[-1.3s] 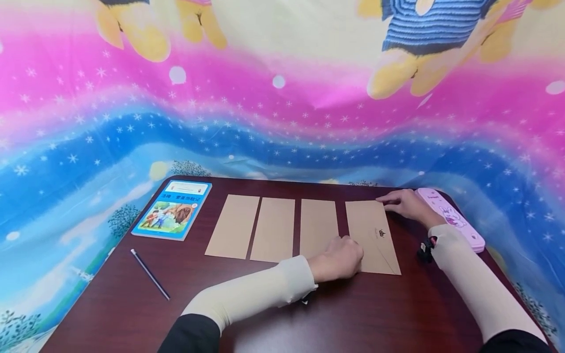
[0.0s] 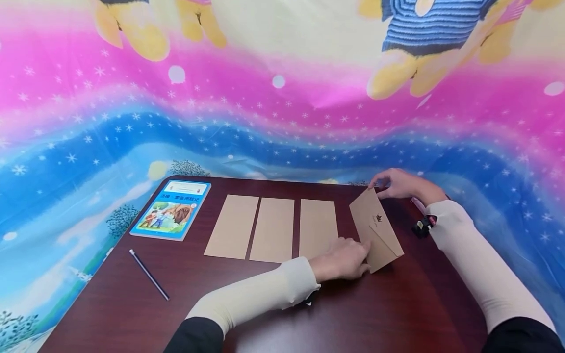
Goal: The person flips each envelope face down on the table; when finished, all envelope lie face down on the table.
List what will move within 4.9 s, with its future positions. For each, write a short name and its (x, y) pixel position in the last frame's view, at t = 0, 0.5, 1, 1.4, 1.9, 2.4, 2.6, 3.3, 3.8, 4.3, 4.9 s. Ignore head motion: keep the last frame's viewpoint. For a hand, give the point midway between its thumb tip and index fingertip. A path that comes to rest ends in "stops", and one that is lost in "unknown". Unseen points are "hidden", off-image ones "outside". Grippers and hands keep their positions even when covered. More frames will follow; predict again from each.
brown paper envelope: (376, 228) (372, 226) (372, 224) (367, 225) (369, 226) (371, 225) (372, 225) (369, 225) (369, 224) (369, 226) (366, 237)
left hand: (370, 264) (385, 246) (398, 249) (396, 252) (394, 252) (392, 250) (393, 251) (386, 251) (370, 251) (362, 257) (352, 268)
right hand: (375, 193) (370, 193) (369, 194) (367, 196) (369, 194) (368, 198) (367, 204) (367, 206) (378, 197) (376, 194) (373, 207)

